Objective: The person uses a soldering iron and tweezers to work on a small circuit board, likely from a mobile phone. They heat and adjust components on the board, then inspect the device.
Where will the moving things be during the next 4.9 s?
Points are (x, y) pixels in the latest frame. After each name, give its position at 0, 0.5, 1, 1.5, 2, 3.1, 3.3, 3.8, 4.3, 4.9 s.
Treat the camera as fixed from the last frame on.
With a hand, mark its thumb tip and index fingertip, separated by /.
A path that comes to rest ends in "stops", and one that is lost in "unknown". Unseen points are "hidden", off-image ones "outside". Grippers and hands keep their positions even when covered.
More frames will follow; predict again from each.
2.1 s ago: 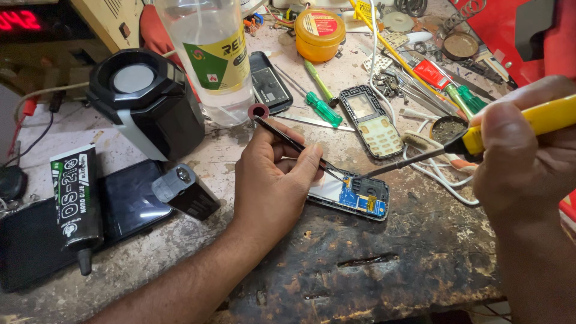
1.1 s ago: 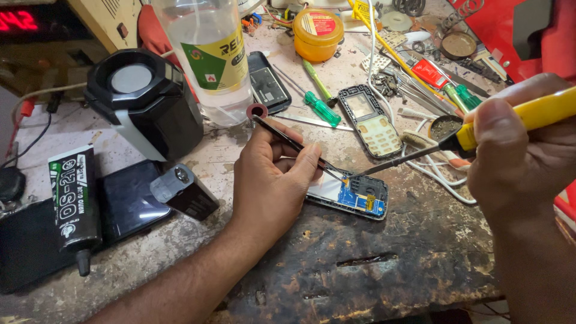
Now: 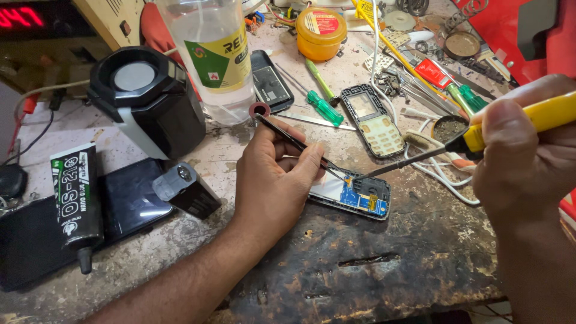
right hand: (503, 112)/(489, 130) (510, 107)/(498, 131) (507, 109)/(493, 131) (508, 112)/(496, 133) (510, 115)/(498, 133) (512, 117)/(501, 133) (511, 120)/(498, 134) stops

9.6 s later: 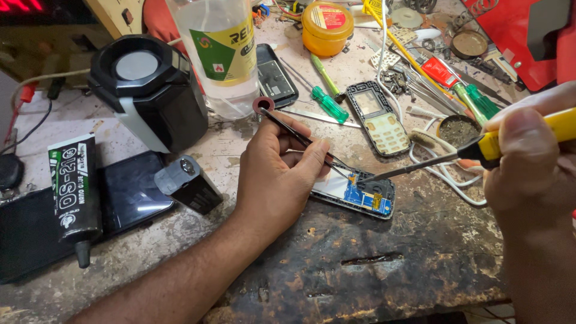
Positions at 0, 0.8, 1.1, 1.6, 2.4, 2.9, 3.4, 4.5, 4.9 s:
yellow soldering iron: (490, 146) (487, 146) (490, 145) (489, 145) (488, 145) (489, 145) (490, 144) (533, 129) (539, 123)
left hand: (323, 144)/(306, 135) (323, 144)/(306, 134) (324, 144)/(307, 135) (324, 144)/(307, 133) (323, 143)/(306, 134) (322, 143)/(307, 132) (323, 143)/(308, 133) (325, 140)/(308, 132) (328, 135)/(310, 123)
right hand: (524, 117)/(506, 137) (523, 124)/(506, 139) (524, 117)/(507, 134) (526, 122)/(508, 135) (524, 123)/(506, 138) (522, 117)/(506, 131) (528, 123)/(508, 134) (515, 108)/(502, 134) outside/(553, 122)

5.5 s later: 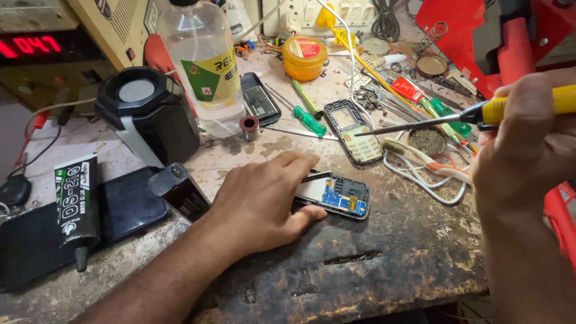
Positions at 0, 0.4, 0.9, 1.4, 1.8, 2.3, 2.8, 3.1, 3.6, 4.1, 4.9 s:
yellow soldering iron: (495, 111) (516, 112) (521, 118) (522, 120) (521, 121) (446, 122) (417, 125) stops
black tweezers: (306, 179) (306, 169) (308, 170) (308, 170) (308, 170) (316, 185) (326, 204) (334, 213) stops
opened phone with blue circuit board: (327, 193) (321, 171) (322, 172) (323, 172) (324, 173) (348, 170) (356, 172) (361, 172) stops
left hand: (321, 218)/(314, 156) (318, 199)/(310, 147) (319, 200)/(311, 148) (319, 200)/(311, 150) (320, 200)/(312, 149) (342, 204)/(324, 147) (340, 210)/(320, 159) (348, 213)/(328, 163) (352, 208)/(326, 157) (343, 221)/(327, 159) (347, 218)/(326, 158)
right hand: (530, 94)/(507, 110) (527, 94)/(507, 108) (523, 97)/(511, 106) (521, 98)/(516, 103) (514, 102)/(514, 103) (389, 158)/(423, 109) (362, 173)/(398, 115) (358, 161)/(405, 109) (375, 177)/(399, 111) (370, 175)/(403, 108) (369, 177)/(397, 111)

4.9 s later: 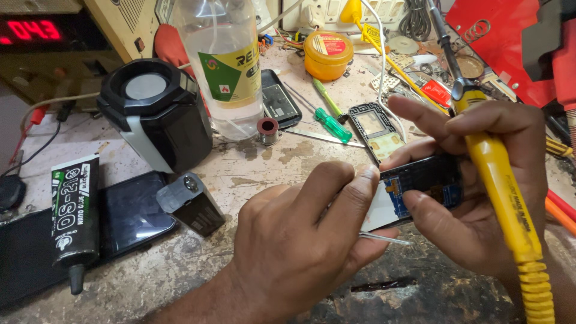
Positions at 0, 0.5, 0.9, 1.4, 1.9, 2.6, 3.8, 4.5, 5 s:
yellow soldering iron: (484, 144) (573, 75) outside outside (494, 109) (449, 106) (490, 203) (469, 205) (520, 161)
black tweezers: (371, 236) (332, 203) (319, 149) (290, 131) (279, 128) (266, 125) (266, 131) (262, 130) (267, 132)
opened phone with blue circuit board: (402, 193) (349, 212) stops
left hand: (386, 245)/(367, 175) (344, 244)/(337, 192) (322, 172)/(321, 152) (304, 148)/(320, 116) (367, 253)/(393, 228) (283, 142)/(285, 133) (298, 140)/(295, 122) (292, 135)/(287, 122) (299, 138)/(291, 130)
right hand: (412, 198)/(456, 125) (552, 127)/(566, 89) unknown

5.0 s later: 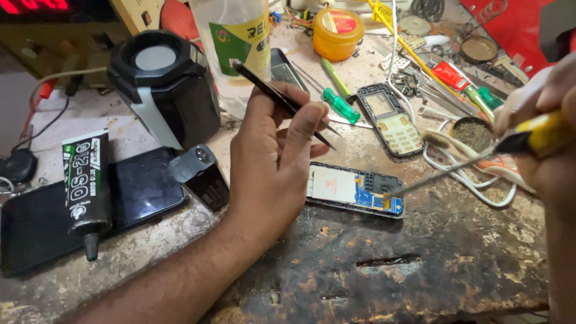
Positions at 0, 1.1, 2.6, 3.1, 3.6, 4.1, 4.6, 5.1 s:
yellow soldering iron: (542, 137) (532, 101) (511, 122) (504, 120) (504, 118) (503, 112) (506, 116) (506, 117)
black tweezers: (284, 103) (322, 132) stops
left hand: (317, 107)/(307, 102) (352, 149)/(336, 145) stops
right hand: (567, 101)/(535, 111) outside/(544, 103) (551, 82)/(529, 112) (540, 80)/(527, 109) (537, 81)/(527, 99) (532, 84)/(528, 97) (534, 90)/(534, 101) (536, 87)/(537, 98)

